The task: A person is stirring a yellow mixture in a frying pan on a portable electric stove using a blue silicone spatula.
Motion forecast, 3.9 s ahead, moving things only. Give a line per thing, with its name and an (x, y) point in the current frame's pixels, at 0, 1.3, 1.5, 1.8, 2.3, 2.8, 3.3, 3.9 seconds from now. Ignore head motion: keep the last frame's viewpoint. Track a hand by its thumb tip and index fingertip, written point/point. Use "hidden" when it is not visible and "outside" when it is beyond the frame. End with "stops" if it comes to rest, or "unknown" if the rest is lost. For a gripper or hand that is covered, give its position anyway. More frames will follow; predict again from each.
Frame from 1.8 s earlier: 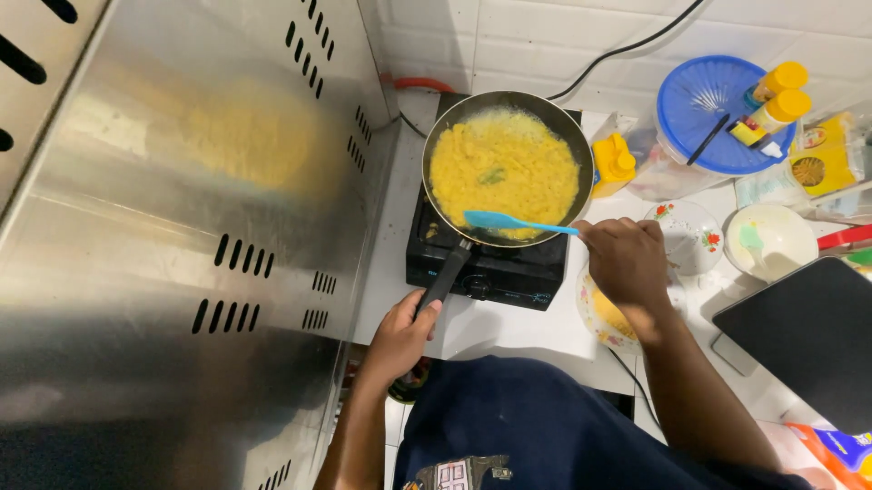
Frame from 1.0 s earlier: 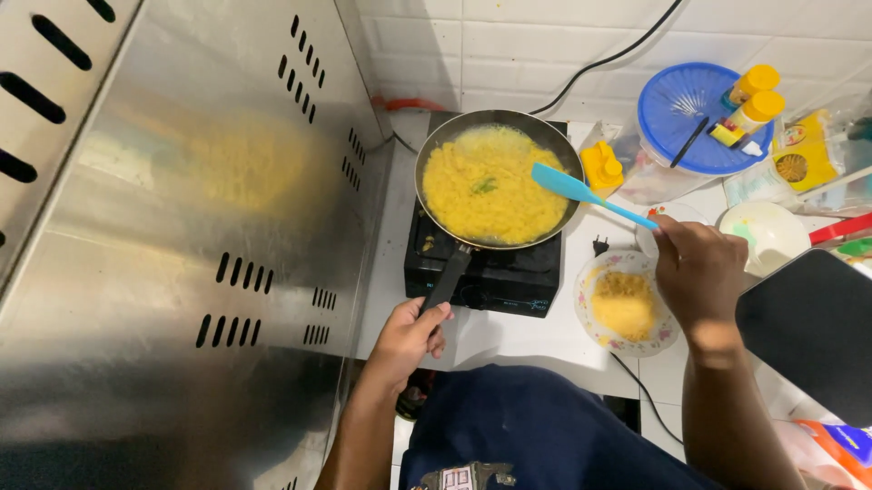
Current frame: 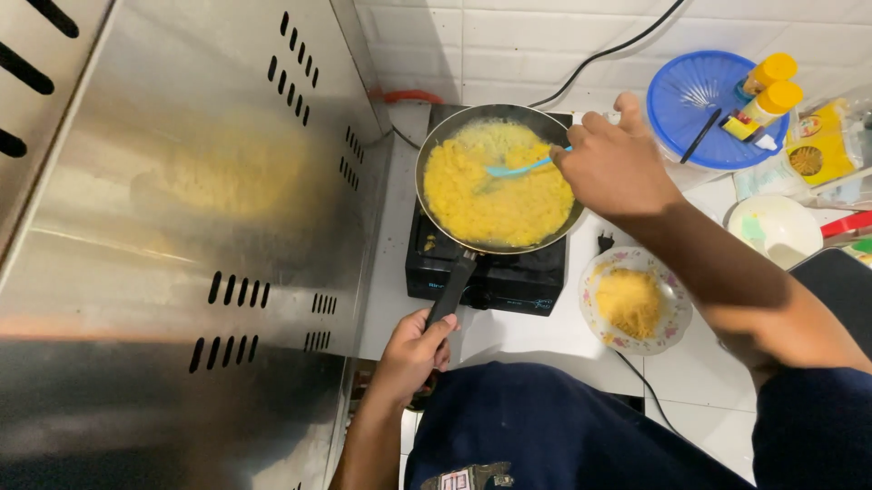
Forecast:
blue silicone spatula: (534, 166) (511, 230) (523, 226) (527, 178) (508, 182) (516, 175) (520, 178) (509, 151)
right hand: (573, 152)/(563, 158) (559, 243)/(567, 259) (577, 234)/(591, 250) (573, 191)/(581, 213) (553, 215)/(555, 219) (563, 200)/(563, 214) (564, 196)/(566, 204) (546, 183)/(552, 199)

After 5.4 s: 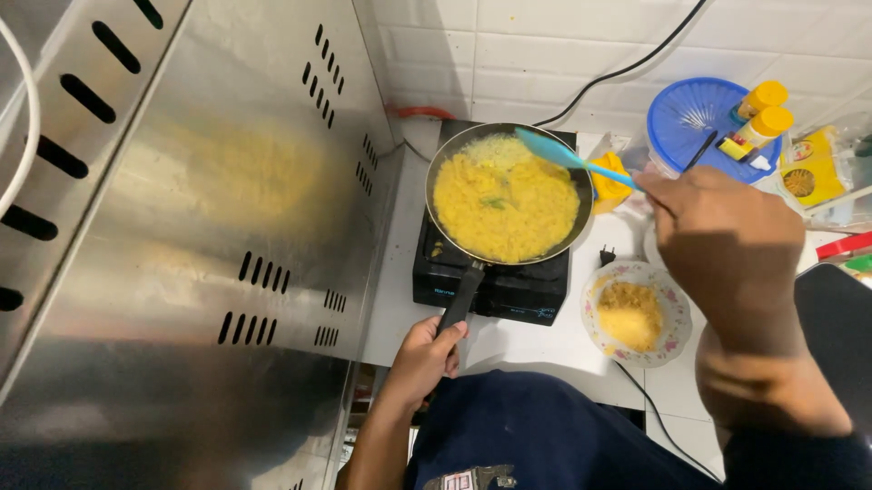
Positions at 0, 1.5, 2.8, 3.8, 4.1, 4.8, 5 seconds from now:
blue silicone spatula: (583, 165) (678, 168) (671, 171) (673, 173) (673, 174) (663, 164) (619, 159)
right hand: (667, 180)/(646, 173) (705, 238)/(711, 210) (699, 242)/(704, 213) (703, 243)/(704, 216) (703, 243)/(704, 216) (695, 234)/(696, 206) (670, 209)/(665, 182)

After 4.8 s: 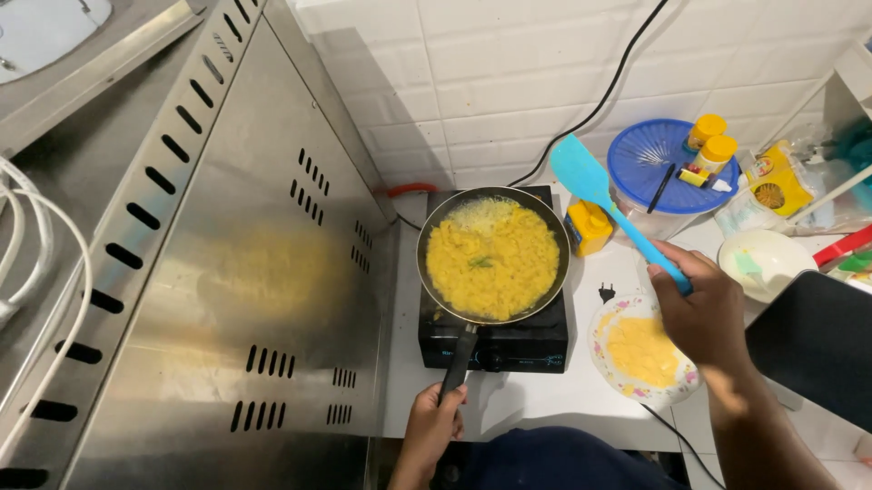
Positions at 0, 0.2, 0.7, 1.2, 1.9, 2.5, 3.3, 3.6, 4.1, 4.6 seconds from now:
blue silicone spatula: (613, 210) (576, 210) (510, 212) (550, 225) (504, 243) (536, 287) (564, 209) (541, 240) (536, 288) (570, 227)
right hand: (656, 268)/(654, 242) (632, 248)/(622, 224) (564, 212)/(539, 208) (616, 238)/(592, 226) (563, 250)/(543, 245) (601, 292)/(576, 282) (613, 233)/(598, 218) (579, 247)/(560, 241) (612, 302)/(579, 294) (624, 258)/(603, 237)

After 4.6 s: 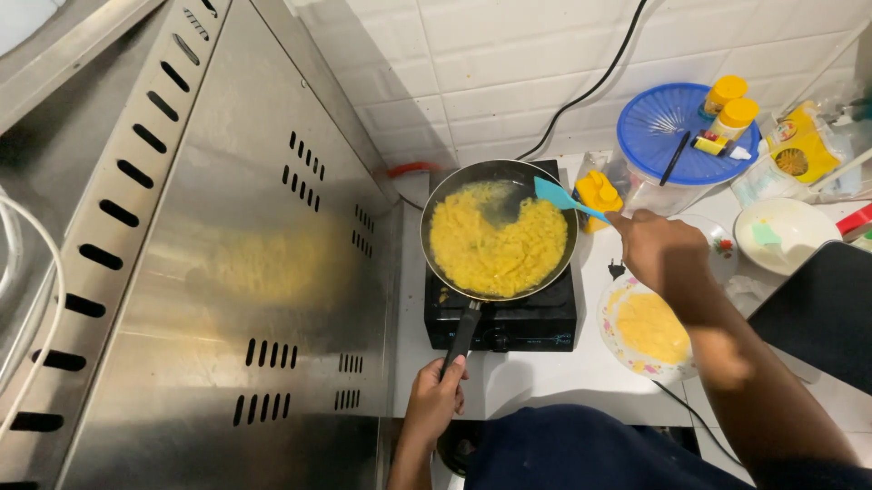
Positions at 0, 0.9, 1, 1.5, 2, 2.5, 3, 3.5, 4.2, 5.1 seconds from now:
blue silicone spatula: (575, 204) (557, 213) (546, 198) (493, 206) (527, 219) (505, 222) (517, 254) (554, 197) (536, 229) (520, 254)
right hand: (632, 235)/(611, 214) (610, 226)/(595, 214) (600, 202)/(580, 199) (533, 199)/(515, 201) (593, 212)/(567, 210) (556, 227)/(535, 219) (599, 243)/(553, 248) (629, 215)/(606, 202) (598, 233)/(576, 227) (592, 252)/(561, 255)

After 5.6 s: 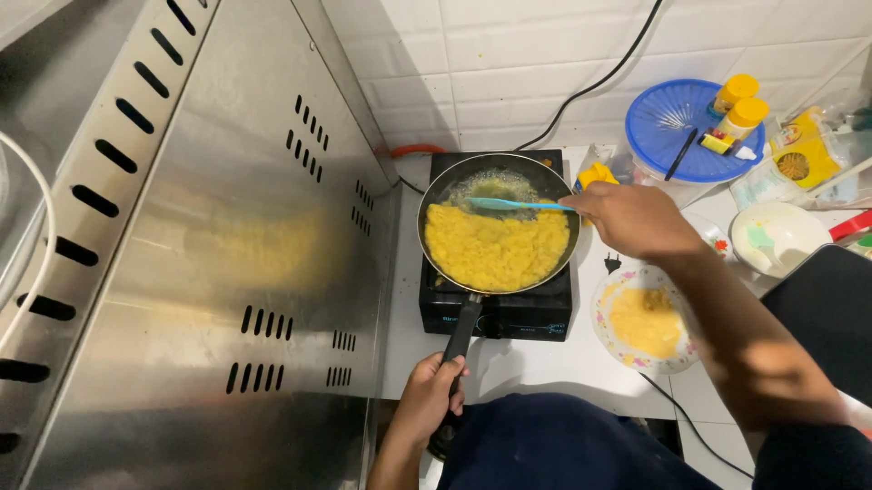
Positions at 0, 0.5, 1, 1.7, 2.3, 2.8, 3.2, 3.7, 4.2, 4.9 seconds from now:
blue silicone spatula: (522, 206) (469, 217) (476, 233) (498, 225) (544, 185) (533, 212) (574, 217) (577, 193) (565, 238) (566, 232)
right hand: (593, 208)/(559, 204) (553, 207)/(505, 211) (558, 230)/(509, 230) (563, 226)/(537, 225) (617, 193)/(583, 187) (611, 211)/(582, 209) (641, 231)/(617, 222) (647, 222)/(620, 205) (639, 259)/(605, 240) (650, 261)/(606, 238)

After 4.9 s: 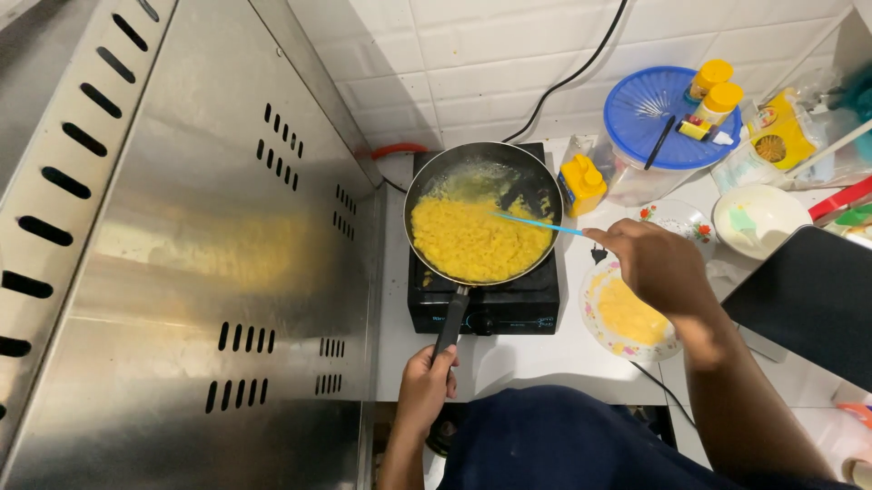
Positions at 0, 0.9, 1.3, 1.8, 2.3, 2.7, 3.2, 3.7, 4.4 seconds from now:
blue silicone spatula: (548, 226) (557, 187) (554, 218) (557, 193) (511, 198) (543, 205) (590, 198) (588, 198) (581, 203)
black frying pan with yellow mixture: (482, 218) (479, 218) (481, 217) (481, 210) (482, 200) stops
left hand: (452, 348)/(456, 367) (452, 349)/(457, 366) (453, 348)/(459, 368) (453, 339)/(458, 357) (457, 328)/(463, 347) (457, 331)/(464, 343) (456, 334)/(461, 349) stops
right hand: (631, 251)/(587, 229) (630, 230)/(607, 202) (598, 244)/(594, 213) (602, 218)/(598, 196) (561, 208)/(547, 199) (604, 223)/(610, 228) (643, 231)/(635, 209) (637, 232)/(631, 209) (636, 237)/(625, 216)

